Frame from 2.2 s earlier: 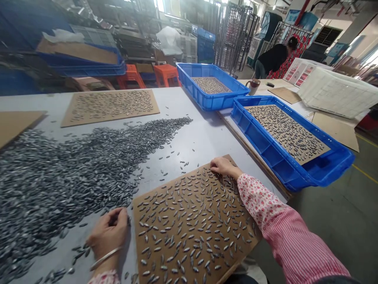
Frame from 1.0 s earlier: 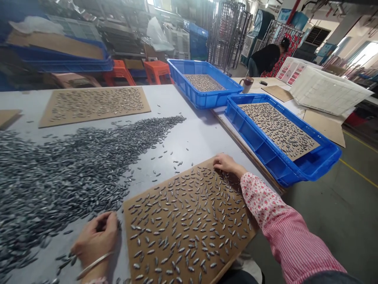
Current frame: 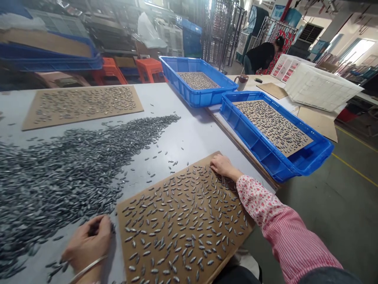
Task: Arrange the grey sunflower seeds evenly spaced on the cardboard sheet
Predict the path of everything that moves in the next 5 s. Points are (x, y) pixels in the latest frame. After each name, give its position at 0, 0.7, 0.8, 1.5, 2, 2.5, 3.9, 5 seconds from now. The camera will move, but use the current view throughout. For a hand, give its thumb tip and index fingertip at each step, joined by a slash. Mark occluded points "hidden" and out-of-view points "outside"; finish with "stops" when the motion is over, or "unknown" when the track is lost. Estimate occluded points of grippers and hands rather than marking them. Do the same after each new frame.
right hand: (211, 167)/(212, 167) (208, 163)/(210, 164) (208, 162)/(210, 164) (210, 165)/(212, 166) (199, 163)/(199, 162) (172, 169)/(170, 167) (197, 157)/(193, 156) (171, 171)/(170, 170)

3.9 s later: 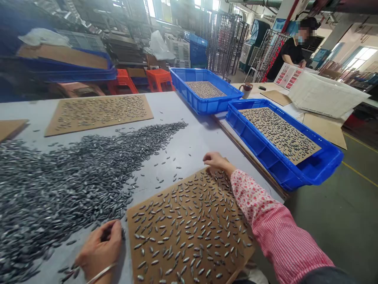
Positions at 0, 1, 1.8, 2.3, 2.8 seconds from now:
right hand: (205, 163)/(200, 162) (179, 177)/(178, 176) (216, 169)/(216, 168) (190, 167)/(189, 164) (174, 178)/(173, 176)

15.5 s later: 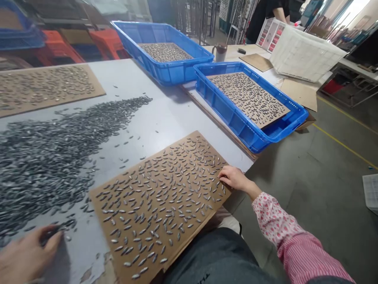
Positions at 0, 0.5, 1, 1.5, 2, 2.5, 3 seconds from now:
grey sunflower seed: hidden hidden hidden (201, 204) (220, 174) (220, 169) hidden
right hand: (220, 179)/(219, 179) (222, 174)/(221, 174) (204, 189)/(204, 188) (204, 204)/(203, 205) (218, 178)/(217, 179) (220, 170)/(219, 171) (214, 169)/(214, 170)

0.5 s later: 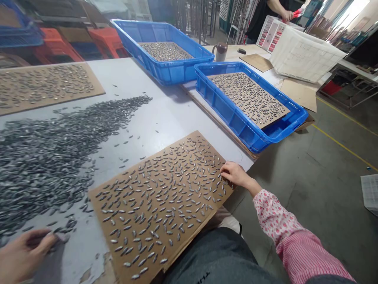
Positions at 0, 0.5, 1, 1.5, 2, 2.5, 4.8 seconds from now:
grey sunflower seed: hidden hidden (202, 204) (221, 174) (220, 169) hidden hidden
right hand: (223, 174)/(222, 174) (205, 189)/(205, 188) (205, 204)/(204, 205) (218, 178)/(218, 179) (221, 170)/(220, 171) (214, 169)/(214, 170) (237, 163)/(236, 163)

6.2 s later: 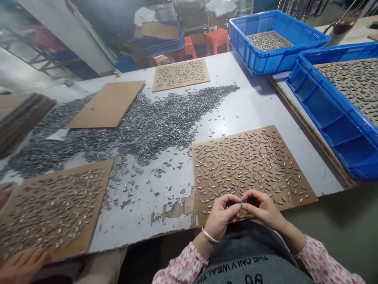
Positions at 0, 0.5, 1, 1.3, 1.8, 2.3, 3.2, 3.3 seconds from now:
grey sunflower seed: (242, 204) (248, 201) (257, 192) (259, 192) (258, 193) (255, 191) (243, 185) (237, 183)
left hand: (243, 205)/(240, 204) (226, 199)/(229, 197) (205, 179)/(206, 178) (206, 179)/(207, 179) (213, 176)/(212, 177) (211, 178)/(211, 179) (194, 174)/(195, 172) (186, 178)/(187, 173)
right hand: (242, 206)/(241, 203) (251, 201)/(251, 203) (261, 194)/(260, 193) (261, 193)/(261, 193) (262, 194)/(261, 194) (258, 192)/(257, 192) (247, 185)/(245, 185) (241, 182)/(239, 181)

